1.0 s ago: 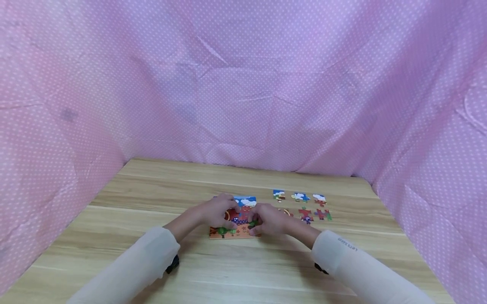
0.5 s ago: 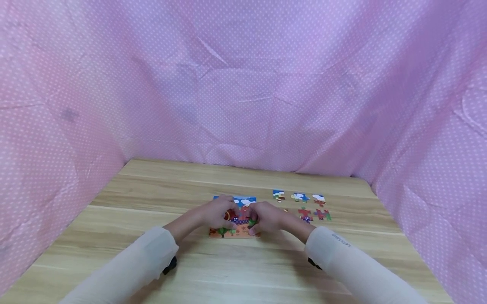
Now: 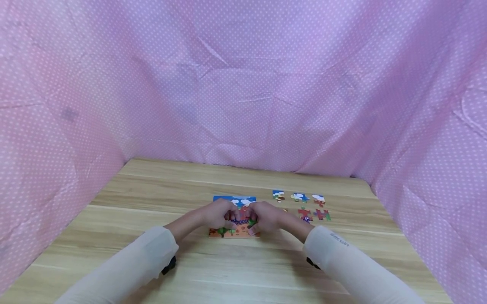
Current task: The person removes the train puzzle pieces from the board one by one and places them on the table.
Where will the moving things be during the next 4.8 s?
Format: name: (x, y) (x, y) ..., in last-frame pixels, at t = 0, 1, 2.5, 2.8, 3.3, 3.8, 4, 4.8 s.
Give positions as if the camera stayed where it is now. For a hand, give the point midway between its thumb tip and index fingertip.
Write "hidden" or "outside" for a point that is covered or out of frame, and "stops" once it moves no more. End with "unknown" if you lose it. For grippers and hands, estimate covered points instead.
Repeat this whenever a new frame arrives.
orange corner puzzle piece with tree and rock: (252, 229) (250, 227) (250, 226) (253, 224) (263, 220) (282, 219) (290, 220) (315, 223)
right hand: (245, 227) (246, 225) (247, 220) (252, 217) (264, 213) (284, 213) (292, 213) (317, 217)

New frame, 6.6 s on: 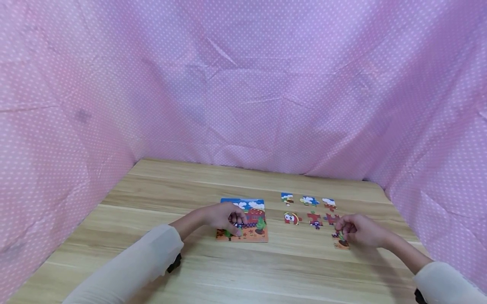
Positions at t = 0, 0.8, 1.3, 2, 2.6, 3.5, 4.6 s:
left hand: (241, 232) (241, 232) (241, 233) (239, 232) (238, 231) (232, 231) (231, 232)
right hand: (343, 237) (340, 235) (322, 223) (286, 216) (262, 226) (245, 233) (246, 232)

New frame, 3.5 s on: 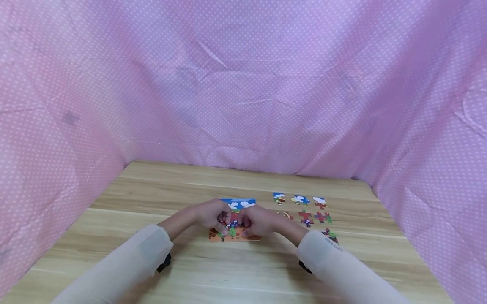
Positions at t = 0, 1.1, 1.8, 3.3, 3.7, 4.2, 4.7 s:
orange edge puzzle piece with cactus and train wheels: (236, 234) (235, 232) (234, 229) (257, 225) (277, 227) (293, 233) (310, 238)
right hand: (238, 233) (239, 232) (237, 232) (262, 221) (281, 225) (299, 231) (316, 236)

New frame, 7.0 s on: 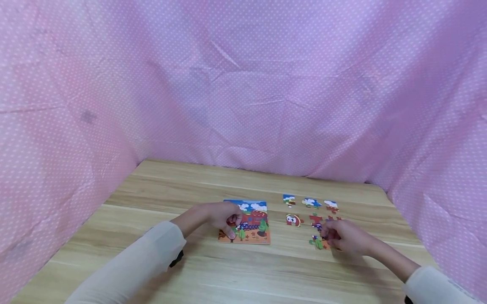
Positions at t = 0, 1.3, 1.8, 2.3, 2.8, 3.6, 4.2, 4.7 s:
left hand: (234, 234) (234, 229) (224, 222) stops
right hand: (327, 243) (305, 233) (285, 228) (266, 223) (248, 226) (229, 236) stops

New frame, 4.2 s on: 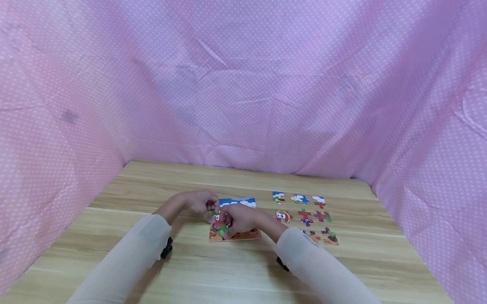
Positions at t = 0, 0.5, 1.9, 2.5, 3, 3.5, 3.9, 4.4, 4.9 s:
corner puzzle piece with green tree and train front: (218, 233) (219, 232) (219, 229) (227, 227) (241, 222) (256, 220) (269, 221) (278, 229) (286, 237)
right hand: (219, 232) (220, 232) (219, 225) (227, 219) (241, 213) (257, 210) (268, 212) (280, 222) (285, 230)

